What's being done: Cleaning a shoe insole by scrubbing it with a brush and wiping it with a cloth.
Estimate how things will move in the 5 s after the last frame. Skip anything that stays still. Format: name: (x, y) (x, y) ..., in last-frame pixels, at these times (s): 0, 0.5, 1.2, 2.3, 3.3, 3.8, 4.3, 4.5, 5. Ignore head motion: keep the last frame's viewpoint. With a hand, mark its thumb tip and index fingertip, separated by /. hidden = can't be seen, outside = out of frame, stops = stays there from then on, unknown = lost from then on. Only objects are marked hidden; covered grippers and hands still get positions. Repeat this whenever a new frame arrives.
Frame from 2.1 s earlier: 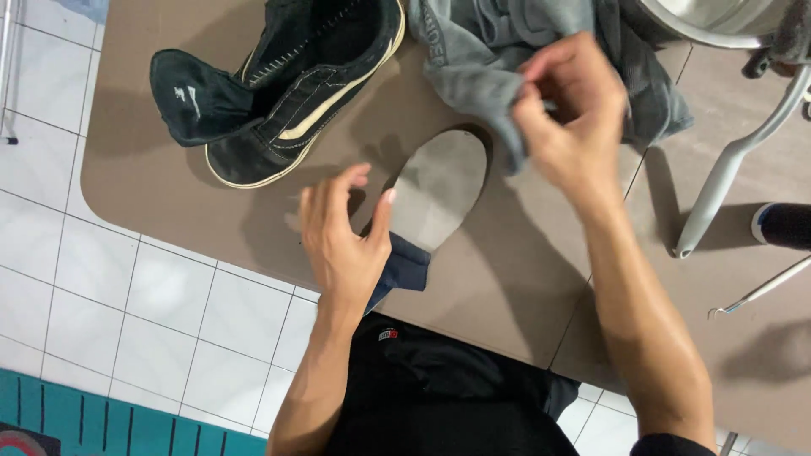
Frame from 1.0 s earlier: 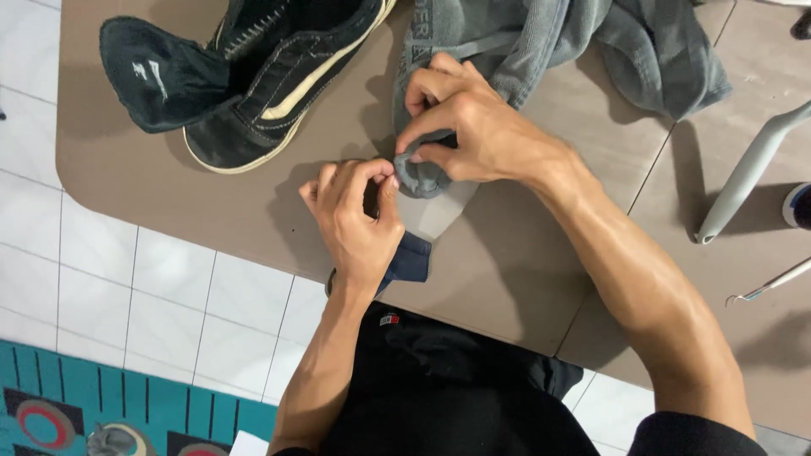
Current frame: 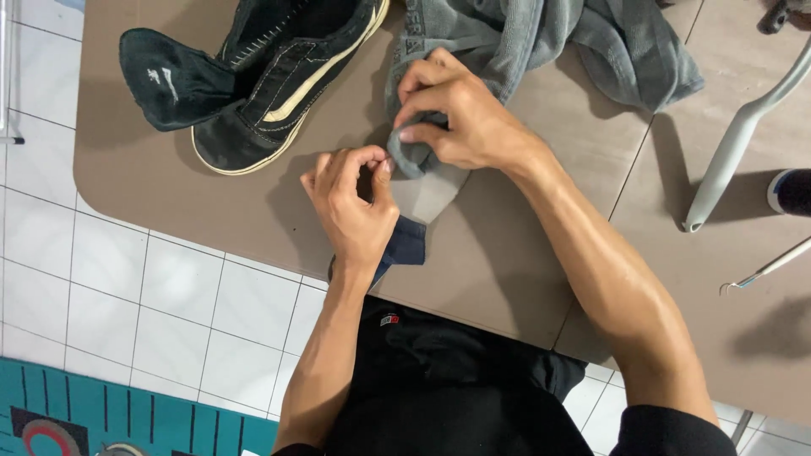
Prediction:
navy and gray shoe insole: (403, 215) (405, 217) (381, 223) (379, 218) (385, 211) (404, 194) stops
gray cloth: (532, 44) (552, 31) (507, 37) (513, 48) (518, 41) (587, 33) (573, 35) (572, 35) (580, 41)
left hand: (383, 160)/(386, 161) (387, 156)/(389, 164) (385, 222)/(361, 206) (369, 224)/(356, 200) (365, 221)/(358, 210) (376, 207)/(362, 158) (397, 186)/(423, 172) (393, 164)/(409, 157) (375, 140)/(395, 131)
right hand: (402, 132)/(401, 129) (421, 61)/(422, 66) (370, 194)/(378, 193) (366, 176)/(367, 166) (390, 104)/(396, 100) outside outside (652, 0)/outside outside

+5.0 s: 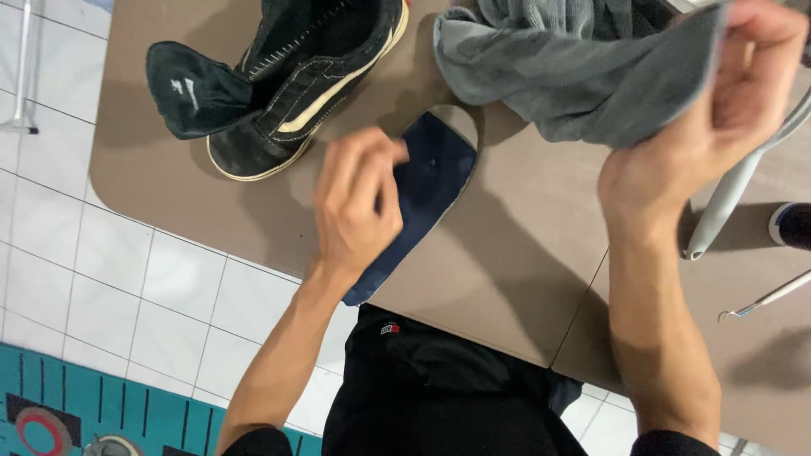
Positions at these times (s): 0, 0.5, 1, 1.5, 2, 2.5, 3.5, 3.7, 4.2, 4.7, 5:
navy and gray shoe insole: (411, 208) (410, 211) (433, 227) (460, 227) (484, 210) (478, 221) (485, 210) (459, 219) (459, 208) stops
gray cloth: (583, 73) (604, 66) (592, 83) (566, 72) (584, 76) (562, 82) (574, 74) (572, 90) (587, 75) (583, 77) (590, 68)
left hand: (381, 155)/(401, 148) (427, 161)/(462, 118) (430, 116)/(431, 101) (405, 131)/(401, 141) (380, 172)/(379, 171) (397, 189)/(391, 177) (470, 248)/(459, 184) (466, 251)/(449, 187) (455, 256)/(424, 195) (483, 239)/(445, 178) (469, 235)/(439, 181)
right hand: (702, 23)/(704, 39) (789, 57)/(777, 29) (804, 59)/(755, 73) (448, 130)/(446, 133) (460, 123)/(471, 117) (435, 155)/(439, 148) (592, 187)/(596, 159) (491, 202)/(489, 206) (532, 158)/(532, 176) (516, 167)/(524, 177) (570, 104)/(579, 120)

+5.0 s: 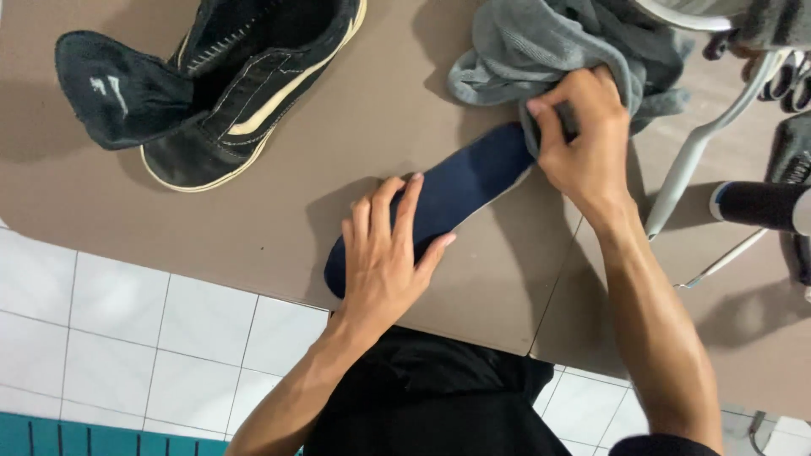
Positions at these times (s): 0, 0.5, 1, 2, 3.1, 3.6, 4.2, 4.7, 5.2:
navy and gray shoe insole: (433, 205) (416, 210) (399, 217) (395, 210) (397, 214) (400, 214) (391, 228) (385, 236) (387, 234)
gray cloth: (564, 57) (595, 59) (581, 68) (564, 69) stops
black bottle with white pump: (768, 205) (768, 205) (768, 205) (768, 205) hidden hidden (496, 189) (485, 174) (478, 163)
left hand: (451, 232)/(417, 178) (439, 239)/(396, 186) (446, 134)/(472, 111) (409, 191)/(438, 167) (409, 200)/(444, 140) (403, 199)/(447, 148) (409, 209)/(441, 133) (404, 213)/(427, 131) (403, 211)/(422, 119)
right hand: (546, 94)/(555, 110) (521, 92)/(525, 103) (521, 116)/(531, 114) (453, 151)/(453, 142) (655, 131)/(644, 133) unknown

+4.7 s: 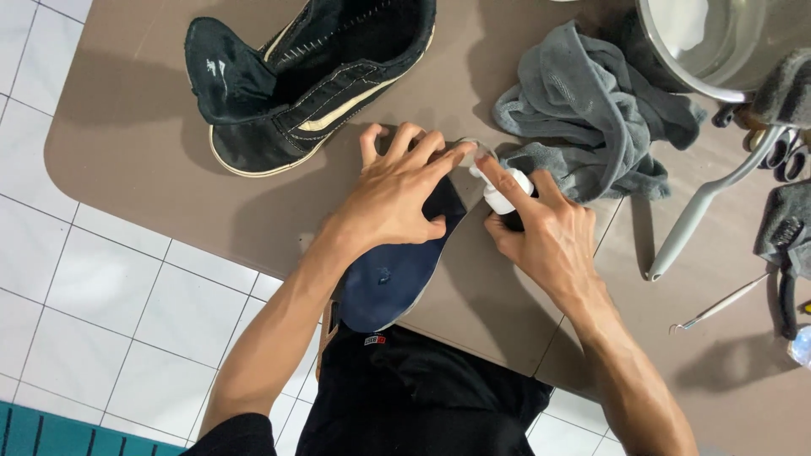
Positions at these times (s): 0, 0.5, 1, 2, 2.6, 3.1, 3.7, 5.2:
navy and gray shoe insole: (413, 243) (414, 242) (418, 238) (408, 256) (396, 252) (393, 251) (395, 249) (405, 250)
long-handled gray scrub brush: (715, 187) (715, 187) (715, 187) (767, 170) (565, 227) (565, 227) (538, 231) (538, 221)
black bottle with white pump: (509, 198) (503, 188) (613, 190) (733, 214) stops
left hand: (433, 225)/(464, 153) (431, 222)/(460, 143) (437, 222)/(462, 148) (413, 240)/(432, 181) (421, 233)/(418, 182) (421, 230)/(421, 175) (429, 226)/(408, 186) (421, 210)/(403, 204)
right hand: (504, 210)/(482, 162) (500, 214)/(474, 155) (590, 210)/(625, 135) (756, 185)/(786, 144) (541, 230)/(509, 217) (529, 210)/(513, 218) (505, 214)/(479, 208) (481, 194)/(498, 216)

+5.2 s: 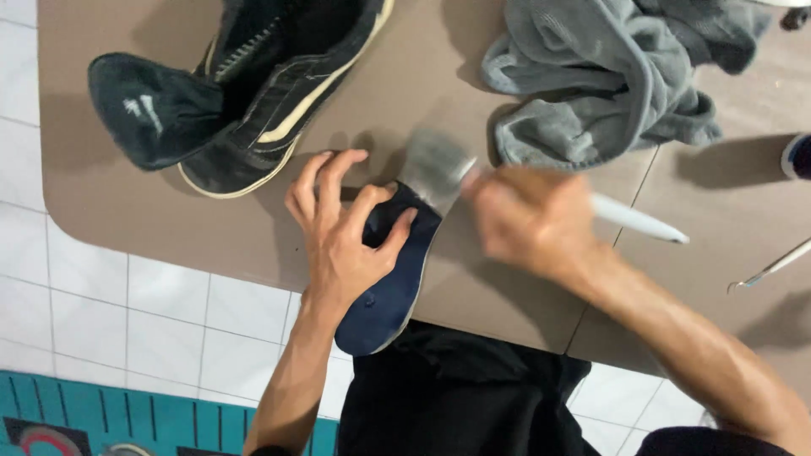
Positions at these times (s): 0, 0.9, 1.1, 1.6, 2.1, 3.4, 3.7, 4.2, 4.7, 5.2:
navy and gray shoe insole: (398, 256) (408, 253) (407, 255) (404, 255) (408, 250) (414, 251) (415, 253) (419, 240) (413, 251) (414, 255)
long-handled gray scrub brush: (551, 199) (539, 225) (542, 217) (576, 209) (558, 192) (552, 218) (555, 203) (578, 183) (559, 196) (565, 223)
right hand: (475, 184)/(497, 207) (485, 201)/(489, 214) (498, 195)/(493, 213) (490, 207)/(507, 220) (491, 185)/(499, 206) (505, 191)/(508, 211) (506, 182)/(493, 193) (503, 172)/(490, 178) (495, 182)/(484, 181) (521, 210)/(504, 201)

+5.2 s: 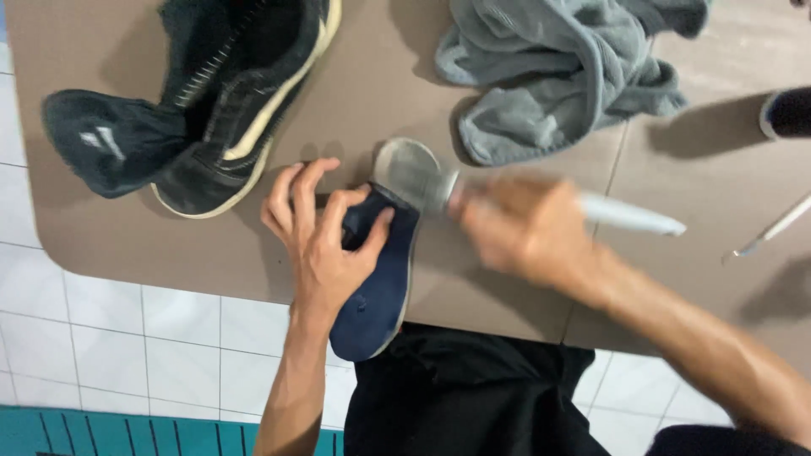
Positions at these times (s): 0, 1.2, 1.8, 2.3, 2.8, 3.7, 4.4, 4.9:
navy and gray shoe insole: (388, 251) (390, 248) (385, 247) (379, 248) (385, 248) (384, 241) (404, 236) (407, 225)
gray cloth: (564, 70) (564, 70) (574, 53) (519, 80) (515, 81) (508, 84) (532, 91) (552, 83)
long-handled gray scrub brush: (539, 203) outside (729, 81) stops
left hand: (384, 202)/(364, 197) (386, 212)/(348, 176) (381, 207)/(368, 185) (382, 205)/(366, 191) (384, 205)/(371, 194) (381, 204)/(374, 190) (386, 212)/(387, 180) (398, 197)/(389, 172)
right hand: (487, 194)/(468, 187) outside (611, 107)/(613, 109) (398, 200)/(396, 206) (404, 189)/(390, 184) (388, 180)/(361, 140) (391, 177)/(395, 165) (503, 17)/(532, 65)

